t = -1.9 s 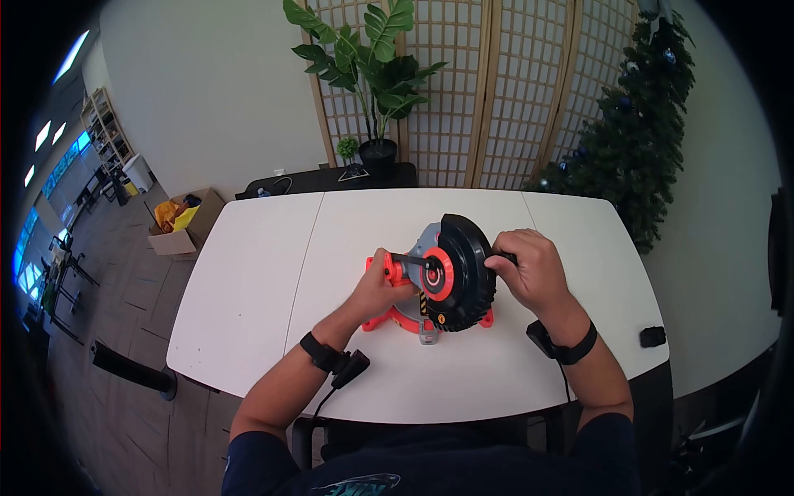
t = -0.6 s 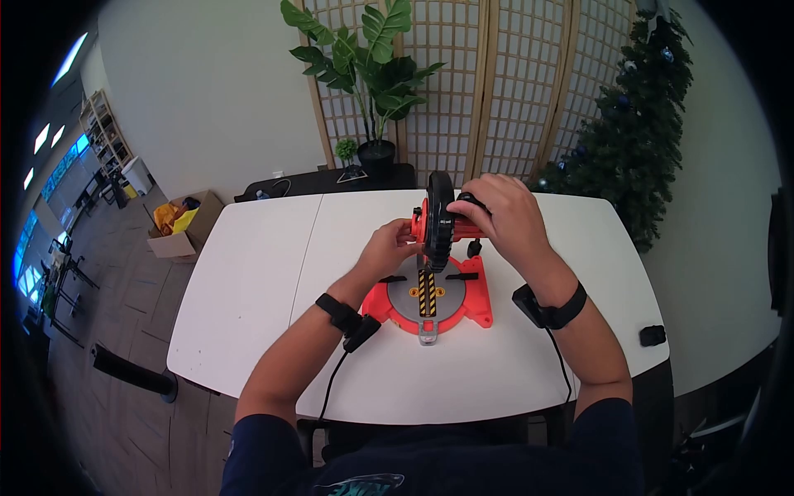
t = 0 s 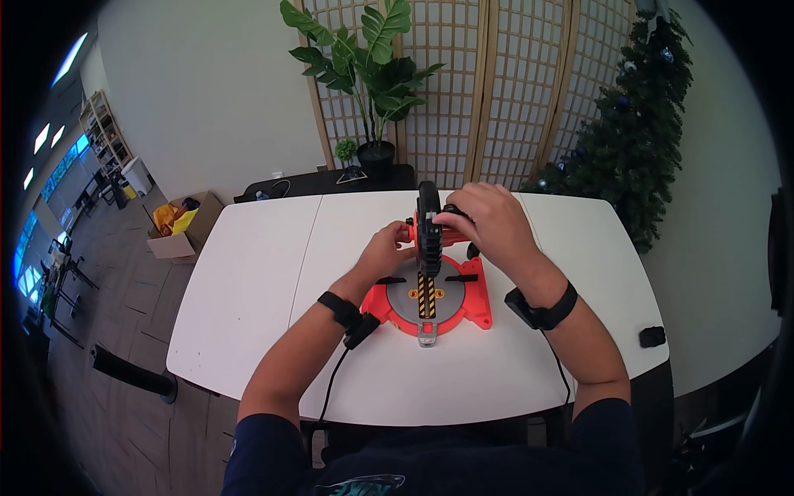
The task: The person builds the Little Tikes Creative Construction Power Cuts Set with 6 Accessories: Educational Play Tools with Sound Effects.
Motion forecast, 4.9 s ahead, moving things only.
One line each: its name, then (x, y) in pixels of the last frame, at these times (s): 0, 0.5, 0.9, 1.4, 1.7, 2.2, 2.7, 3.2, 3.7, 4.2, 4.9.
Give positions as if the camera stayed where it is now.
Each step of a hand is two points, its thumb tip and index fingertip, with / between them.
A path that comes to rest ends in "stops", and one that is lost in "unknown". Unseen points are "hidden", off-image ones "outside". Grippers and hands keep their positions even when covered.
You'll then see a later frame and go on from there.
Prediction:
black and orange toy saw head: (431, 228) (429, 230) (431, 231) (429, 233) (428, 234) (427, 235) (429, 243) stops
right hand: (437, 217)/(456, 207) (438, 217)/(455, 207) (441, 217)/(458, 206) (442, 221)/(456, 211) (441, 223)/(456, 213) (438, 221)/(456, 212) (441, 238)/(458, 231) (441, 238)/(458, 232) (441, 241)/(460, 233) (441, 241)/(460, 233) (445, 250)/(462, 242)

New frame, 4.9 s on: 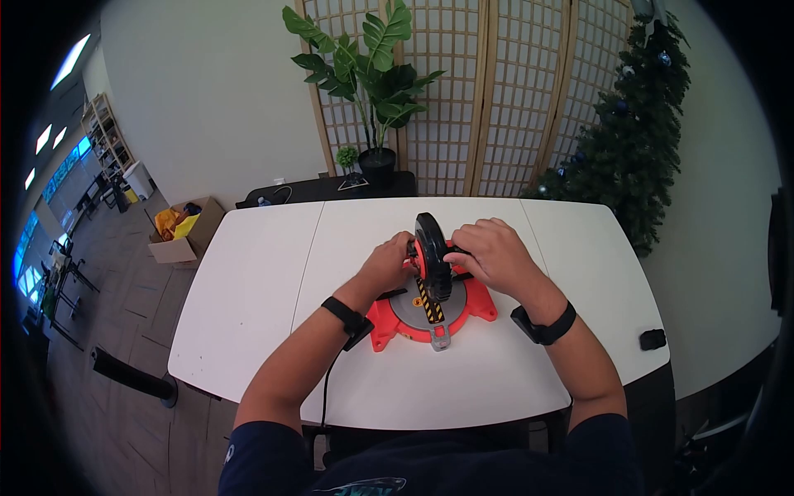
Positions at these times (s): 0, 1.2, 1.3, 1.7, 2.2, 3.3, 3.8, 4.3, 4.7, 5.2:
black and orange toy saw head: (433, 255) (434, 271) (434, 273) (435, 282) (434, 279) (431, 253) stops
black toy knob screw: (471, 248) (471, 248) (471, 248) (471, 248) (471, 248) (471, 248) (471, 248) (475, 243) (490, 239) (494, 264)
left hand: (413, 267)/(412, 241) (409, 281)/(392, 241) (412, 285)/(391, 254) (413, 329)/(398, 266) (407, 336)/(398, 265) (406, 336)/(399, 265) (405, 336)/(400, 267) (406, 336)/(401, 264) (396, 338)/(384, 266) (392, 337)/(374, 271)
right hand: (447, 256)/(463, 248) (452, 297)/(470, 280) (452, 303)/(472, 285) (453, 327)/(469, 303) (455, 319)/(468, 296) (450, 252)/(462, 232) (481, 222)/(484, 218) (473, 250)/(468, 242) (487, 243)/(488, 228) (489, 261)/(488, 250)

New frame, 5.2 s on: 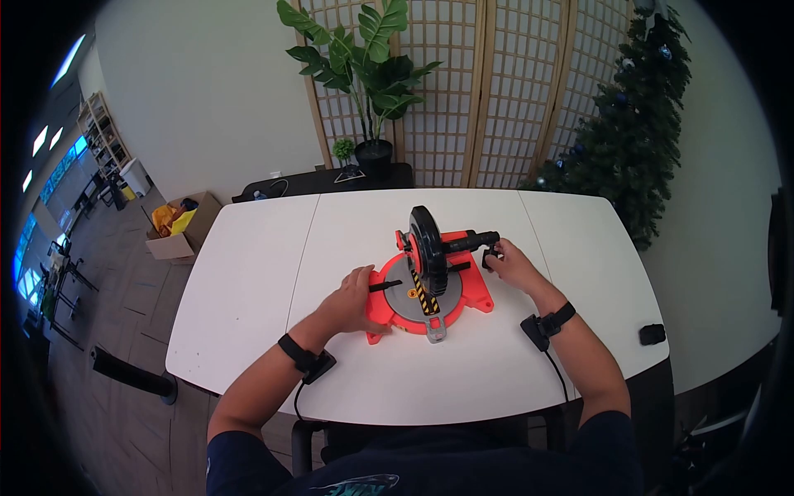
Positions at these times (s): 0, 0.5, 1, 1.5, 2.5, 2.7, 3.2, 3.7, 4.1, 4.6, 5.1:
black and orange toy saw head: (428, 247) (431, 244) (432, 238) (426, 224) (422, 222) stops
orange and gray toy saw base: (423, 293) (424, 290) (424, 287) (423, 279) (422, 276) stops
black toy knob screw: (491, 257) (498, 267) (497, 272) (499, 272) (498, 268) (498, 267) (495, 277) (450, 338) (438, 338) stops
left hand: (388, 331)/(370, 264) (387, 323)/(373, 267) (385, 319)/(371, 265) (383, 311)/(368, 264) stops
right hand: (487, 254)/(486, 242) (486, 264)/(491, 271) (477, 278)/(491, 274) (477, 273)/(489, 276) (476, 269)/(488, 276) (477, 268)/(490, 273) (486, 281)/(495, 270) (449, 331)/(442, 326) (437, 332)/(432, 331) (440, 326)/(438, 326) (444, 321)/(448, 320)

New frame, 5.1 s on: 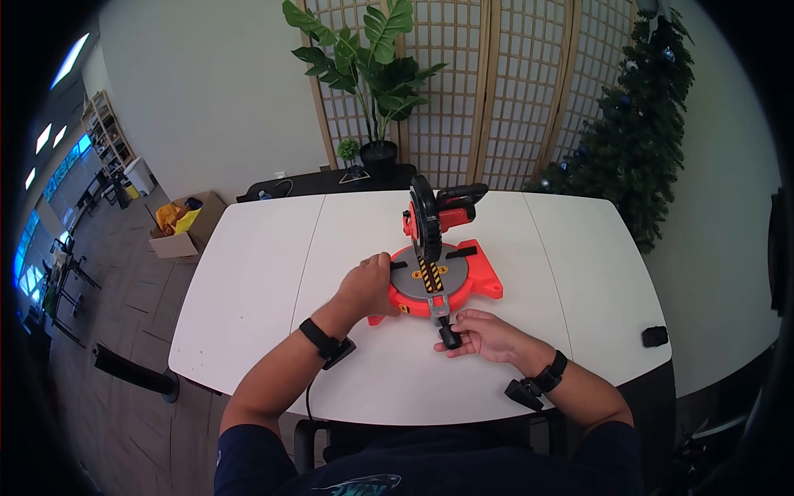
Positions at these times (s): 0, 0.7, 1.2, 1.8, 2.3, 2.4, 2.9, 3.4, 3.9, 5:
right hand: (450, 321)/(454, 320) (448, 323)/(448, 321) (449, 324)/(448, 320) (449, 326)/(443, 324) stops

